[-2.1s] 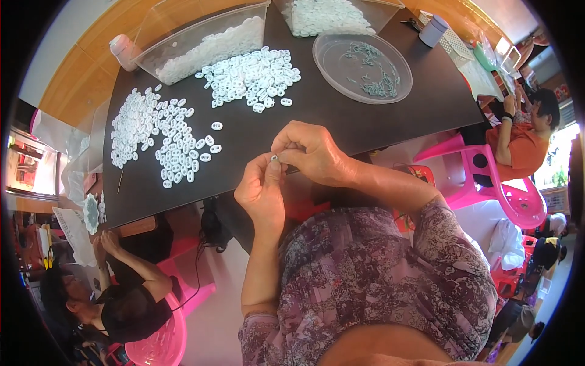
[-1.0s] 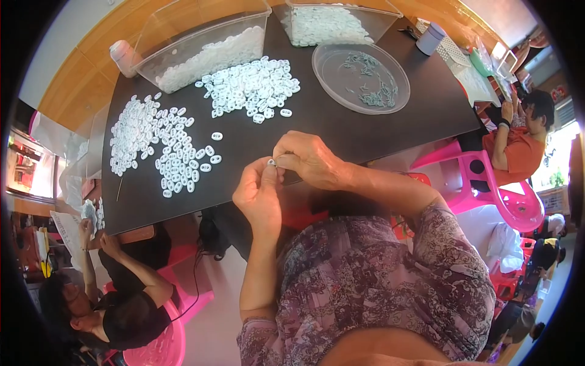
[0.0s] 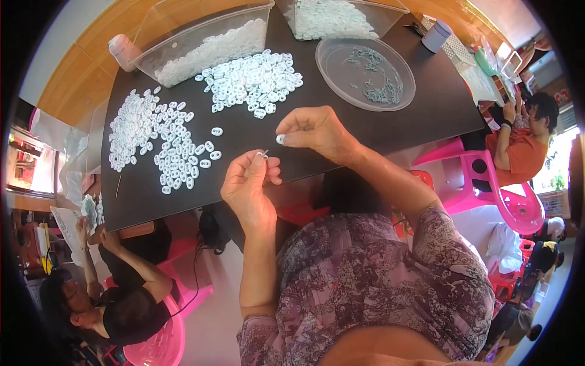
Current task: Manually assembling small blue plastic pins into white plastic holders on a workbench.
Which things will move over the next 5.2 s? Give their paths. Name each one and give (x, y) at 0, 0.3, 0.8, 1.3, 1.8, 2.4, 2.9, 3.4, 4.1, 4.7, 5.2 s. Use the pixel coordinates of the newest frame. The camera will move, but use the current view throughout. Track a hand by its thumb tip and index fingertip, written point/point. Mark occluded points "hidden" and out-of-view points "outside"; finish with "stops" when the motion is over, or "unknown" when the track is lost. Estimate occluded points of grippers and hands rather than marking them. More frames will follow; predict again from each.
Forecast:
white oval plastic holder: (261, 156) (261, 154) (263, 157) (266, 155) (268, 158) (272, 159) (275, 158) stops
white oval plastic holder: (281, 139) (279, 151) (280, 151) (287, 148) (280, 148) (278, 150) stops
left hand: (258, 155)/(260, 153) (259, 154)/(259, 151) (261, 157)/(261, 155) (263, 154)/(262, 153) (269, 159)/(266, 152) (272, 161)/(269, 154) (275, 158)/(272, 153) (277, 157)/(272, 147) stops
right hand: (286, 140)/(283, 136) (284, 151)/(280, 145) (284, 152)/(278, 147) (287, 151)/(282, 147) (286, 147)/(279, 144) (284, 149)/(279, 145) (285, 149)/(280, 146) (287, 147)/(281, 145) (286, 153)/(280, 154) (289, 150)/(283, 151) (287, 165)/(280, 150)

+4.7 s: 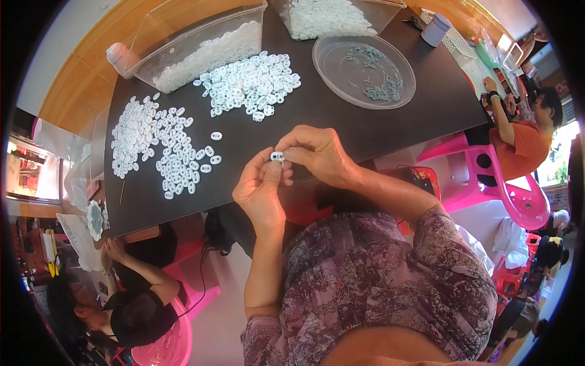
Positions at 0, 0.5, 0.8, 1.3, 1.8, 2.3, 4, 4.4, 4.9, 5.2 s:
white oval plastic holder: hidden hidden hidden hidden hidden hidden hidden (264, 122) (253, 117) (252, 127)
left hand: (276, 160)/(272, 149) (273, 160)/(269, 150) (273, 164)/(270, 152) (272, 164)/(267, 151) (272, 167)/(271, 155) (267, 166)/(268, 155) (254, 119)/(258, 113) (261, 125)/(261, 121) (255, 117)/(258, 114) (251, 127)/(249, 123)
right hand: (287, 152)/(282, 153) (286, 167)/(278, 153) (286, 166)/(282, 153) (284, 168)/(279, 152) (286, 169)/(279, 152) (284, 170)/(278, 154) (328, 21)/(328, 12) outside outside (346, 64)/(346, 60)

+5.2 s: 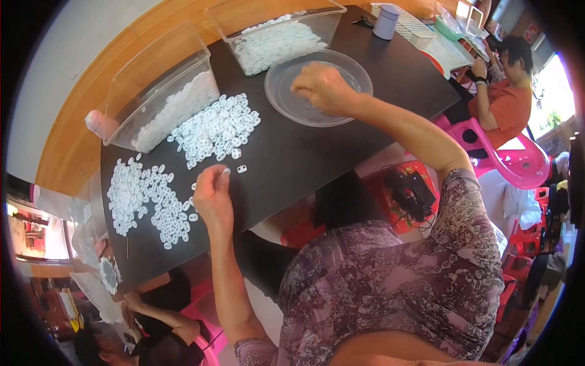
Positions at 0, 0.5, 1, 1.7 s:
white oval plastic holder: (226, 171) hidden hidden (253, 186)
left hand: (225, 172)/(222, 169) (232, 171)/(233, 163) (244, 171)/(246, 169) (247, 183)/(243, 182)
right hand: (299, 89)/(298, 85) (310, 103)/(312, 102) (312, 101)/(312, 99) (260, 185)/(256, 180)

